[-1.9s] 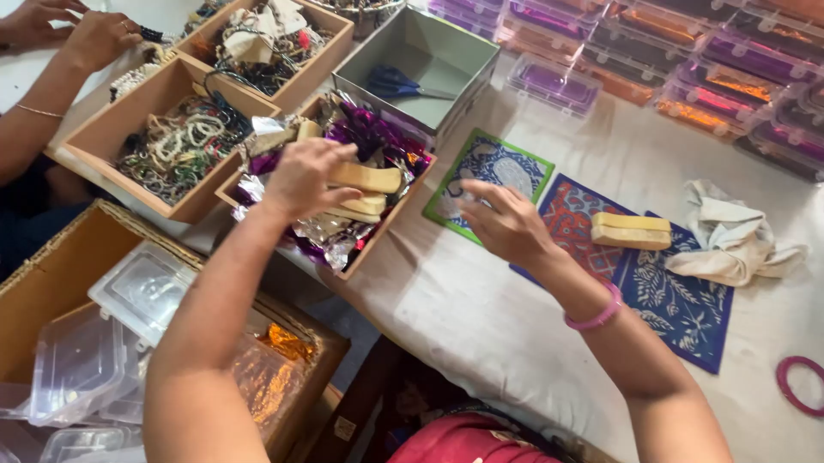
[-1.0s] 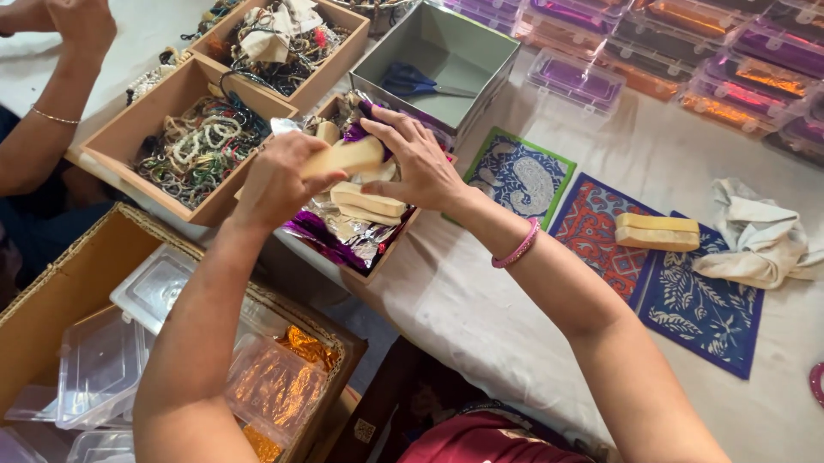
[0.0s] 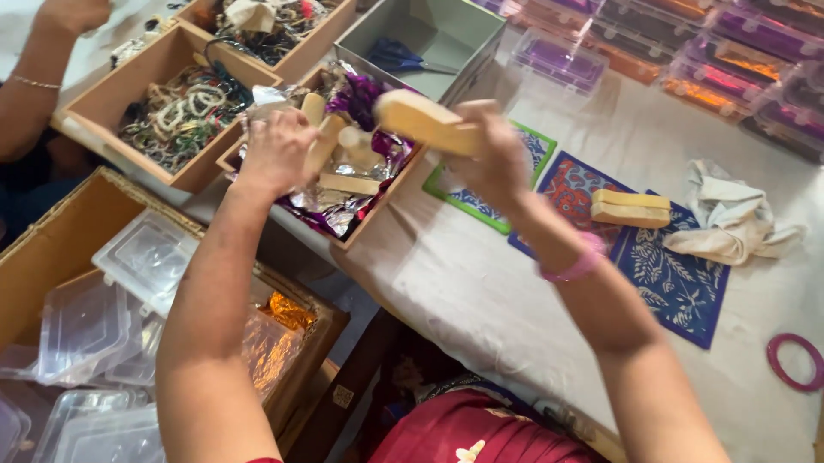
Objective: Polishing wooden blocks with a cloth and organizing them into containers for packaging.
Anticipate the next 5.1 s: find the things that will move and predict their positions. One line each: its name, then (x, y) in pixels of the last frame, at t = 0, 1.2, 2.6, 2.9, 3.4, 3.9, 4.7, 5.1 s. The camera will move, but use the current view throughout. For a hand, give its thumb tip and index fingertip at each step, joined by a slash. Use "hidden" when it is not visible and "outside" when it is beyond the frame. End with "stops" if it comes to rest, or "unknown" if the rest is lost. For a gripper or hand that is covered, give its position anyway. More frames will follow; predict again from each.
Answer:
large purple and silver foil sheet: hidden hidden hidden hidden hidden hidden (366, 129) (402, 106)
small purple and silver foil sheet: hidden hidden (492, 107) (545, 202) (426, 245) hidden hidden hidden
pale wooden block: (324, 141) hidden hidden (305, 164) stops
pale wooden block: (425, 123) (376, 176) stops
left hand: (309, 158)/(317, 132) (331, 176)/(326, 151) (357, 157)/(356, 138) (412, 143)/(410, 112) (390, 116)/(379, 95) (348, 162)/(344, 142) (357, 154)/(349, 134) (358, 153)/(347, 135)
right hand: (443, 151)/(459, 117) (423, 210)/(418, 192) (546, 125)/(543, 123) (602, 198)/(596, 190) (482, 275)/(470, 263) (390, 155)/(393, 152) (393, 121)/(396, 122) (454, 77)/(458, 86)

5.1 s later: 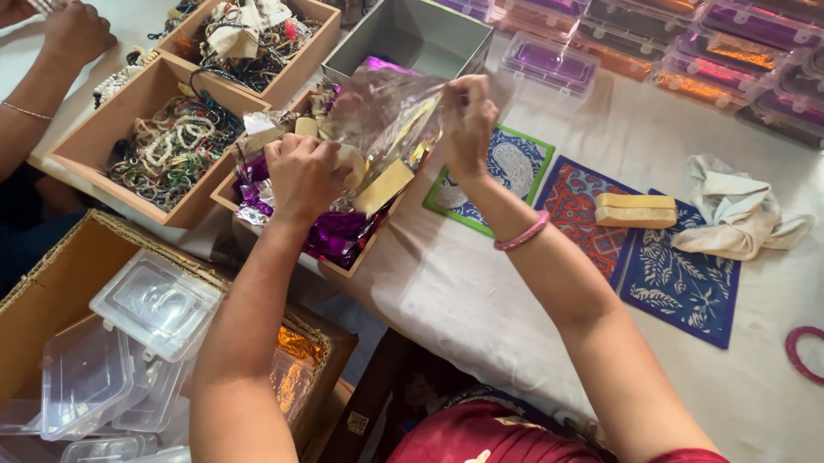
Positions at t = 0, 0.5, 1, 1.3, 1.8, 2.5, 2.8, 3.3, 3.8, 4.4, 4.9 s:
stacked pair of wooden blocks: (635, 211) (635, 211) (666, 210) (683, 209) (611, 197) (606, 212) (608, 208) hidden hidden hidden hidden
large purple and silver foil sheet: (393, 116) (542, 156) (603, 193) (606, 191) (600, 183) (601, 188) (598, 191) (590, 195) stops
left hand: (350, 166)/(338, 148) (406, 142)/(382, 103) (557, 218)/(589, 203) (589, 231)/(587, 191) (572, 231)/(553, 208) (569, 237)/(582, 205) (545, 266)/(583, 210) (561, 209)/(566, 198) (561, 199)/(558, 195) (533, 226)/(533, 191) (562, 198)/(553, 198)
right hand: (444, 83)/(449, 92) (630, 153)/(638, 159) (642, 203)/(665, 181) (645, 236)/(682, 175) (595, 224)/(622, 188) (611, 249)/(620, 241) (618, 231)/(621, 207) (613, 228)/(619, 218) stops

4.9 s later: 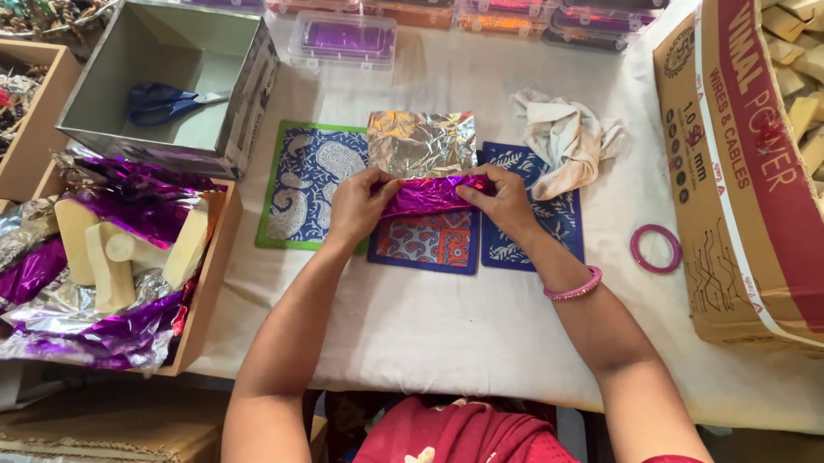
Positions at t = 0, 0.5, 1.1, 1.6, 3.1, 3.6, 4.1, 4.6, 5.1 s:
large purple and silver foil sheet: (422, 167) (418, 167) (420, 165) (426, 163) (434, 184) (432, 183) (438, 181) (436, 185) (428, 179)
left hand: (401, 183)/(396, 183) (398, 177)/(391, 178) (397, 173)/(389, 154) (422, 216)/(423, 177) (420, 220)/(416, 180) (427, 205)/(413, 180) (421, 199)/(416, 186) (419, 201)/(411, 183) (417, 189)/(379, 131)
right hand: (459, 190)/(462, 180) (458, 187)/(448, 171) (437, 207)/(425, 174) (437, 196)/(429, 158) (458, 165)/(448, 156) (448, 178)/(449, 158) (455, 152)/(463, 143) (447, 175)/(447, 171) (437, 197)/(435, 170)

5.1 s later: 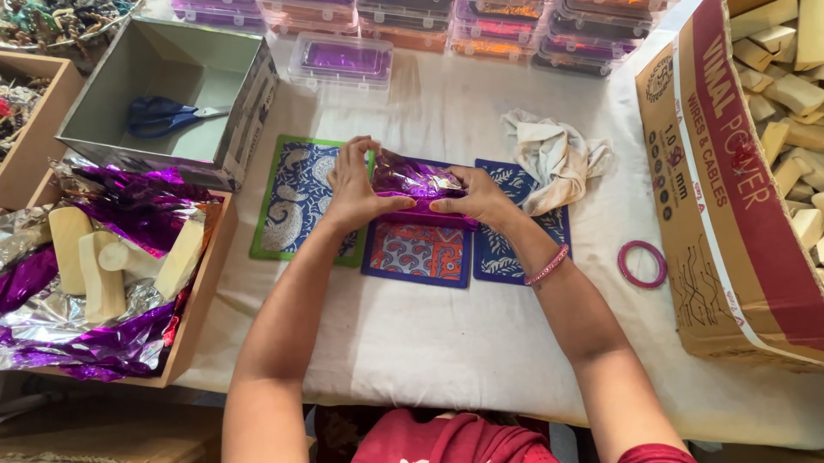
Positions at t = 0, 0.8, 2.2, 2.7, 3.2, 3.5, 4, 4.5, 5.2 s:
large purple and silver foil sheet: (422, 193) (428, 199) (423, 199) (424, 198) (427, 202) (424, 195) (410, 186) (370, 142) (339, 59)
clear plastic container with purple contents: (341, 60) (341, 60) (341, 60) (341, 60) (341, 60) (341, 60) (341, 60) (341, 60) (326, 47)
left hand: (411, 203)/(376, 146) (412, 200)/(414, 184) (403, 194)/(410, 183) (426, 215)/(421, 174) (419, 192)/(418, 182) (419, 186)/(415, 177) (345, 114)/(331, 114) (324, 113)/(319, 63) (322, 114)/(286, 49)
right hand: (430, 210)/(430, 184) (442, 191)/(441, 179) (443, 210)/(442, 192) (450, 202)/(443, 193) (444, 196)/(443, 188) (440, 215)/(439, 179) (440, 205)/(437, 176) (397, 155)/(397, 128) (357, 80)/(359, 53)

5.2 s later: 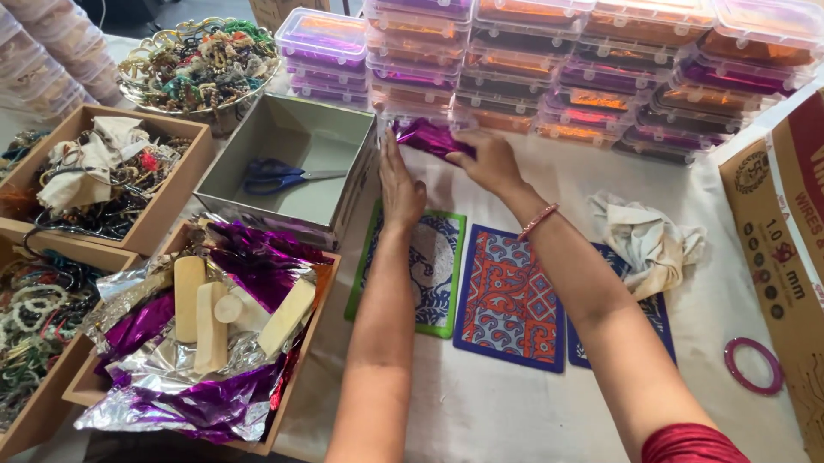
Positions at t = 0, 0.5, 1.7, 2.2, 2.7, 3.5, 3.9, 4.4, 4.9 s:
large purple and silver foil sheet: (434, 139) (408, 133) (417, 136) (412, 137) (417, 139) (417, 125) (411, 124) (363, 73) hidden
clear plastic container with purple contents: (422, 129) (417, 127) (414, 128) (413, 124) (410, 124) (417, 125) (411, 124) (360, 74) (260, 35)
left hand: (408, 185)/(389, 129) (416, 189)/(395, 131) (398, 146)/(395, 146) (408, 142)/(392, 128) (411, 140)/(389, 115) (397, 142)/(387, 131) (410, 132)/(373, 138) (353, 76)/(298, 108) (233, 5)/(188, 19)
right hand: (448, 158)/(452, 135) (426, 150)/(426, 126) (421, 144)/(427, 149) (420, 148)/(431, 120) (424, 146)/(435, 105) (447, 157)/(442, 138) (451, 154)/(450, 136) (436, 162)/(466, 122) (438, 190)/(445, 156)

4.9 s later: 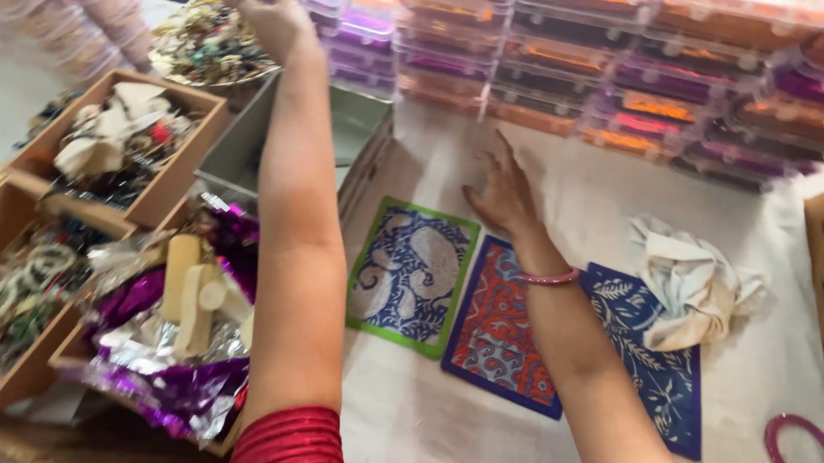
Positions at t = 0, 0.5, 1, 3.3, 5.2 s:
clear plastic container with purple contents: (303, 8) (327, 19) hidden hidden hidden
left hand: outside (337, 10)/(274, 9) (353, 26)/(345, 30) (495, 216)/(492, 204) (563, 248)/(566, 230)
right hand: (466, 188)/(479, 153) (463, 191)/(475, 158) (460, 188)/(470, 162) outside outside

